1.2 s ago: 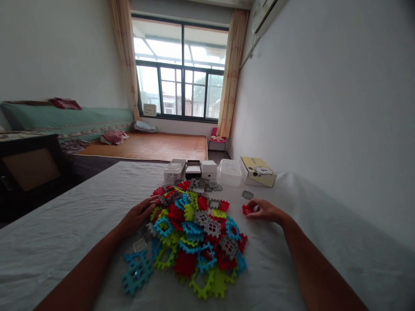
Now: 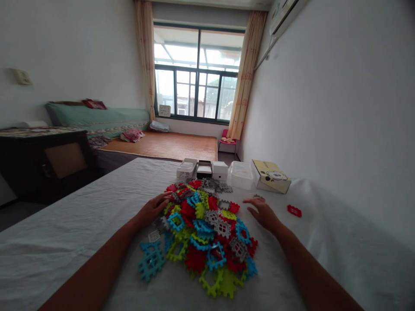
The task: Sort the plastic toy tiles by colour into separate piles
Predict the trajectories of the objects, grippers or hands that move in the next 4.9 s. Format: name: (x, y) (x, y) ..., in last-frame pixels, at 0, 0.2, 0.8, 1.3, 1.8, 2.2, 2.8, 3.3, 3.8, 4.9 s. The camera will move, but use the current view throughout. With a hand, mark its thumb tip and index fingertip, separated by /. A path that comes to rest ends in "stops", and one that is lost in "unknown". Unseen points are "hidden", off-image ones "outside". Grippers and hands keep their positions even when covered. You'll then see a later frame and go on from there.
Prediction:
red rectangular tile: (233, 207) (232, 208) (293, 207) stops
grey frame tile: (224, 205) (224, 205) (224, 205) (224, 205) (224, 205) (224, 205) (242, 195) (257, 197) (260, 195) hidden
grey window tile: (222, 227) (222, 227) (222, 227) (222, 227) (222, 227) (222, 227) (222, 227) (222, 227) (222, 227) (260, 194)
right hand: (250, 207)/(244, 202) (235, 213)/(233, 214) (296, 210)/(295, 208) (238, 220)/(234, 214) (238, 213)/(234, 209) (260, 205)/(255, 201) (245, 203)/(242, 201) (258, 203)/(255, 202) (239, 210)/(237, 210) (262, 195)/(266, 192)

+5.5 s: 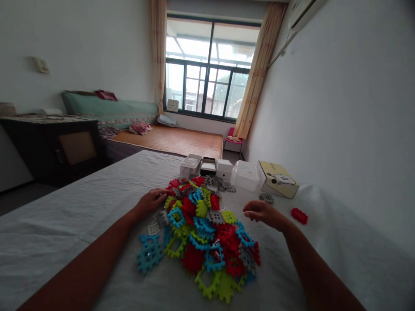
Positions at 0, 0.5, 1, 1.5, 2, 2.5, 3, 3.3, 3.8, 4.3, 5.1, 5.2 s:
grey lattice tile: (215, 216) (215, 217) (253, 201) (254, 196) (254, 195) hidden hidden hidden hidden hidden hidden hidden
grey square tile: hidden hidden (215, 219) (215, 219) (215, 219) (253, 196) stops
grey arched window tile: (247, 258) (247, 258) (247, 258) (247, 258) (247, 258) (247, 258) (247, 258) (247, 258) (253, 247) (268, 209) stops
right hand: (246, 214)/(245, 214) (220, 227)/(215, 216) (254, 204)/(254, 198) (254, 204)/(251, 201) (215, 228)/(215, 217) (257, 202)/(254, 196) (256, 201)/(251, 197) (246, 255)/(239, 242) (256, 237)/(246, 234) (266, 211)/(266, 207) (224, 218)/(224, 216) (220, 229)/(217, 219)

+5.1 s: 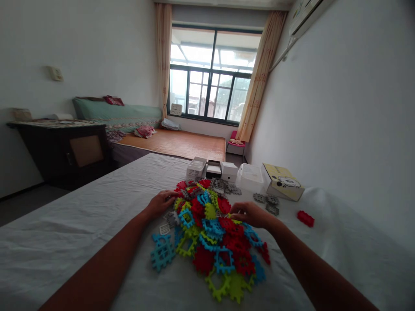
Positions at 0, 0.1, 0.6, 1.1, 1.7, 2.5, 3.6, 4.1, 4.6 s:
red plastic tile: (226, 224) (226, 222) (284, 195) (304, 215) (301, 210) stops
red square tile: hidden hidden (235, 228) (235, 228) (235, 228) (314, 210) (319, 220) (319, 220) hidden
red toothed tile: hidden hidden hidden hidden hidden (239, 240) (239, 240) (258, 219) (317, 218)
right hand: (232, 219)/(231, 218) (228, 230)/(225, 220) (281, 198)/(277, 196) (303, 219)/(308, 214) (262, 215)/(258, 213) (320, 214)/(313, 208) (257, 248)/(244, 228) (263, 231)/(252, 214) (316, 219)/(319, 213)

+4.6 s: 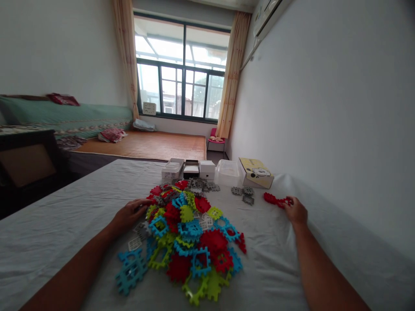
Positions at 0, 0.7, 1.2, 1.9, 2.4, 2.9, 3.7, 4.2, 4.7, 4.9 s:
red triangular tile: (241, 243) (242, 242) (259, 207) (285, 200) stops
red flat tile: hidden (217, 238) (217, 238) (217, 238) (217, 237) (275, 206) (276, 207) (276, 207) hidden hidden
red gear tile: hidden hidden hidden (210, 241) (210, 241) (210, 241) (211, 241) (244, 203) (273, 206) (271, 205)
right hand: (284, 203)/(286, 197) (246, 237)/(245, 229) (265, 215)/(260, 205) (245, 217)/(242, 212) (224, 250)/(214, 229) (270, 209)/(272, 204) (219, 251)/(207, 231) (248, 202)/(247, 200) (278, 203)/(278, 207) (277, 203)/(278, 205)

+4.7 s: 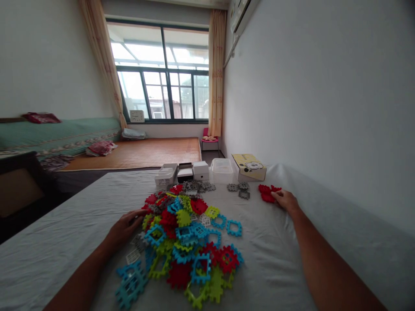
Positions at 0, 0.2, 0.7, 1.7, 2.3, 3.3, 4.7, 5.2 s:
red window tile: (226, 258) (226, 258) (226, 260) (278, 202) (277, 202) hidden hidden hidden
red notched tile: (210, 254) (210, 254) (210, 254) (210, 254) (209, 251) (279, 201) (275, 202) (275, 202)
right hand: (272, 194)/(273, 198) (271, 194)/(272, 196) (241, 274)/(223, 249) (275, 199)/(274, 194) (218, 267)/(203, 243) (279, 200)/(283, 198) (215, 234)/(211, 216) (209, 222)/(207, 211)

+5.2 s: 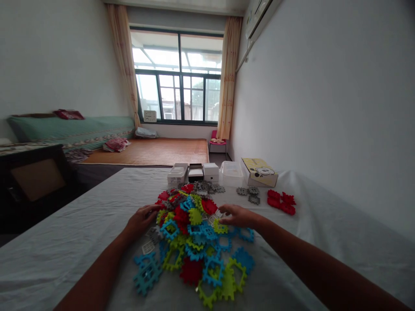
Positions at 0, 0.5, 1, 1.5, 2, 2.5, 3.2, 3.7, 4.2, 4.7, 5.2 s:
red round toothed tile: (209, 206) (232, 193) (287, 205) stops
small grey tile: hidden hidden hidden hidden hidden hidden (196, 195) (210, 190) (250, 197) stops
right hand: (220, 222)/(217, 212) (234, 203)/(232, 191) (290, 211)/(287, 201) (225, 217)/(219, 210) (218, 242)/(211, 219) (215, 245)/(208, 227) (201, 194)/(200, 193) (218, 189)/(217, 189) (245, 198)/(244, 198) (211, 215)/(207, 209) (208, 218)/(208, 216)

